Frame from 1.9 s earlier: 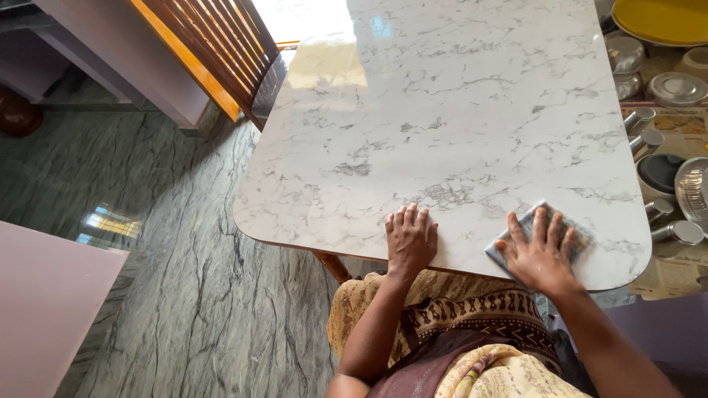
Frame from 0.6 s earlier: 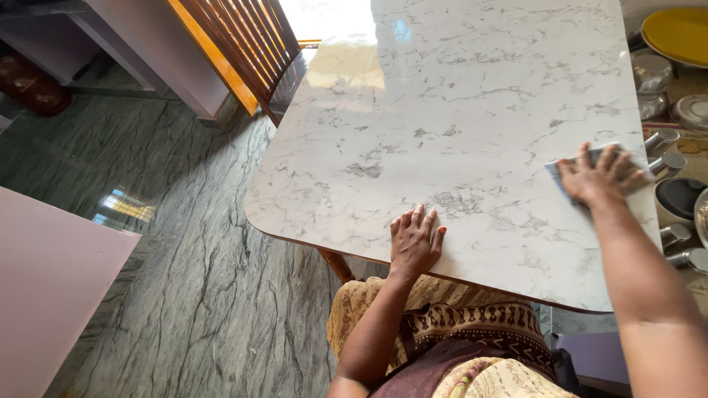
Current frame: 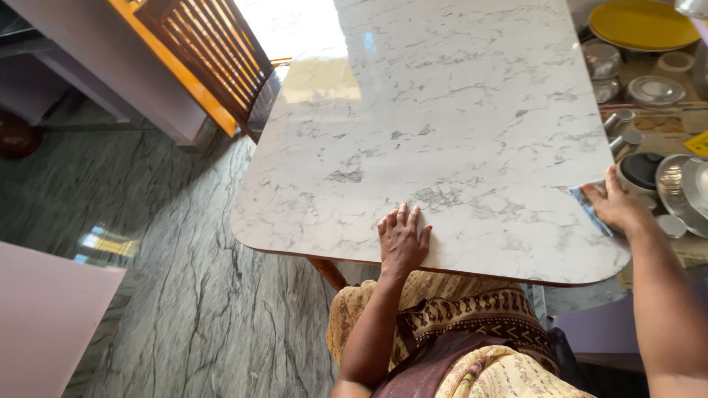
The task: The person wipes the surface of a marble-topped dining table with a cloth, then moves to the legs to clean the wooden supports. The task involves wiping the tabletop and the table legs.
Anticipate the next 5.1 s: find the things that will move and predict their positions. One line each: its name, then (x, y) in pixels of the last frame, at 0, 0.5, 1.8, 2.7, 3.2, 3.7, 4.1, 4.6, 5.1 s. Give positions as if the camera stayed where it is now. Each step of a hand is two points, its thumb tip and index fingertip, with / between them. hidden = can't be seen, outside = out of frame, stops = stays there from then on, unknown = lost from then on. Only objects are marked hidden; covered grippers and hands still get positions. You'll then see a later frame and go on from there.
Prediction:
folded blue-grey cloth: (597, 206) (598, 271) (485, 253) (479, 250) (467, 257) (591, 260) (505, 249) (443, 249) (558, 199)
right hand: (582, 184)/(613, 164) (596, 252)/(623, 236) (479, 273)/(456, 242) (466, 286)/(464, 234) (468, 271)/(454, 243) (575, 270)/(582, 247) (497, 257)/(491, 231) (439, 269)/(434, 233) (527, 194)/(558, 171)

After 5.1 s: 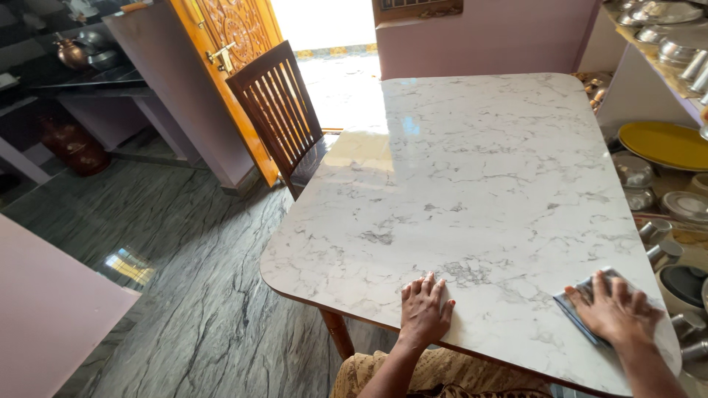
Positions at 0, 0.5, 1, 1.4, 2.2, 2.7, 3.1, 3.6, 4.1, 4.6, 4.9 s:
folded blue-grey cloth: (600, 303) (471, 260) (568, 227) (617, 233) (473, 282) (415, 275) (374, 235) (287, 261) (391, 293) (426, 308) (367, 289)
left hand: (450, 303)/(439, 280) (448, 303)/(434, 277) (448, 306)/(437, 281) (450, 300)/(437, 276) (456, 290)/(445, 264) (445, 280)/(424, 256) (391, 237)/(386, 222) (306, 261)/(294, 245) (414, 308)/(401, 283) (451, 334)/(445, 304) (383, 300)/(374, 278)
right hand: (566, 292)/(597, 274) (441, 288)/(444, 255) (526, 227)/(544, 213) (593, 228)/(623, 217) (463, 277)/(464, 251) (468, 239)/(462, 231) (427, 269)/(424, 253) (427, 276)/(423, 268) (428, 271)/(424, 262) (430, 272)/(426, 258) (431, 287)/(427, 271)

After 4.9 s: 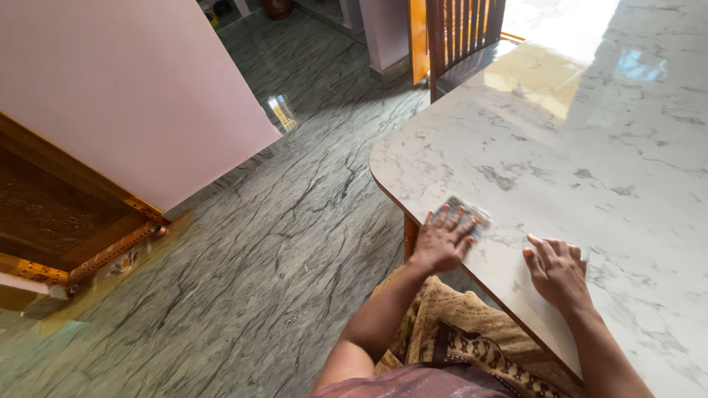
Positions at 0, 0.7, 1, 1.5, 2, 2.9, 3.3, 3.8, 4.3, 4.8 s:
folded blue-grey cloth: (461, 221) (397, 155) (393, 152) (402, 167) (496, 245) (538, 308) (602, 383) outside outside (550, 233)
left hand: (471, 238)/(474, 216) (413, 157)/(409, 140) (409, 152)/(404, 136) (417, 173)/(411, 153) (480, 242)/(481, 219) (507, 283)/(517, 264) (495, 262)/(496, 243) (495, 255)/(494, 231) (493, 272)/(498, 250) (480, 246)/(494, 230)
right hand: (527, 253)/(531, 238) (531, 260)/(529, 252) (541, 254)/(540, 251) (541, 237)/(540, 234) (482, 268)/(487, 238) (524, 339)/(518, 298) (581, 391)/(613, 368) outside outside (529, 231)/(550, 221)

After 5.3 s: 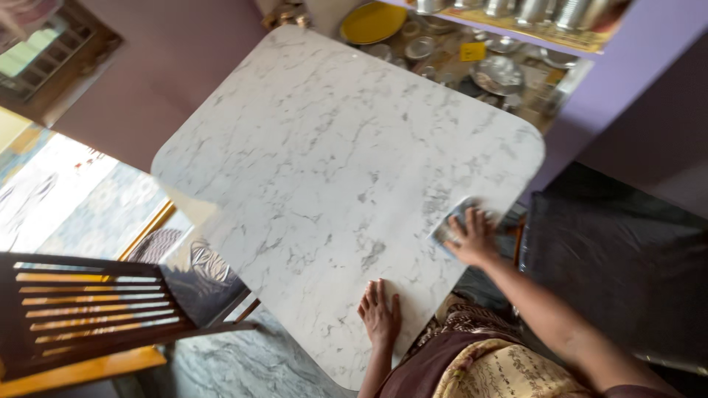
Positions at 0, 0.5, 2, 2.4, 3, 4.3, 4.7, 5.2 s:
folded blue-grey cloth: (457, 228) (445, 256) (506, 243) (499, 229) (490, 209) (489, 231) (492, 217) (483, 248)
left hand: (395, 296)/(378, 281) (398, 308)/(384, 288) (410, 356)/(385, 337) (409, 360)/(394, 347) (436, 325)/(434, 314) (471, 245)/(483, 228) (468, 240)/(479, 221) (457, 257)/(459, 238)
right hand: (446, 241)/(454, 213) (436, 274)/(429, 250) (511, 240)/(513, 233) (472, 203)/(483, 195) (480, 207)/(505, 204) (478, 219)/(502, 218) (476, 215)/(496, 204) (472, 243)/(496, 237)

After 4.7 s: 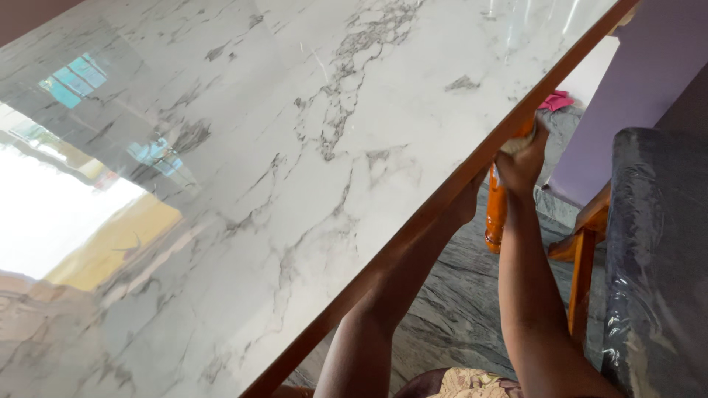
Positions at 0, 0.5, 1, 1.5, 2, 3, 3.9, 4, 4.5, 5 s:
folded blue-grey cloth: (518, 144) (492, 229) (526, 138) (499, 241) (475, 190) hidden hidden hidden hidden outside
left hand: (471, 190)/(493, 152) (451, 221)/(457, 183) (437, 230)/(433, 194) (420, 259)/(414, 225) (399, 322)/(396, 291) (209, 379)/(111, 394) outside/(180, 367) outside/(173, 362) outside outside
right hand: (489, 141)/(527, 119) (475, 218)/(512, 213) (483, 148)/(489, 134) (480, 243)/(484, 229) (490, 183)/(498, 179) (281, 253)/(282, 234) (287, 226)/(298, 219) (257, 276)/(272, 265) outside outside

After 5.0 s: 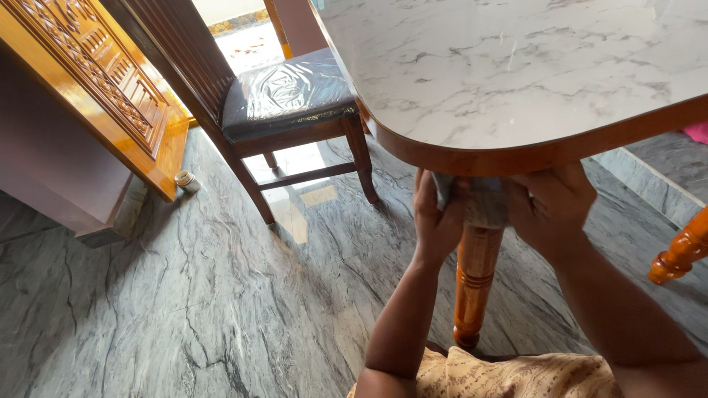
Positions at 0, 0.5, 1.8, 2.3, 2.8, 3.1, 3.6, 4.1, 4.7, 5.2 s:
folded blue-grey cloth: (478, 201) (461, 202) (438, 321) (503, 218) (519, 124) (518, 138) (510, 187) (542, 162) (592, 121) (511, 222)
left hand: (464, 182)/(450, 155) (456, 190)/(472, 186) (431, 304)/(419, 301) (474, 203)/(480, 189) (475, 143)/(448, 114) (473, 219)/(488, 203) (481, 227)/(490, 216) (504, 235)/(489, 209) (515, 245)/(497, 216) (448, 270)/(470, 269)
right hand: (508, 166)/(506, 163) (486, 195)/(551, 172) (491, 227)/(493, 225) (538, 201)/(531, 196) (493, 150)/(518, 107) (468, 145)/(531, 84) (482, 201)/(534, 160) outside (510, 135)/(538, 84) (474, 233)/(475, 215)

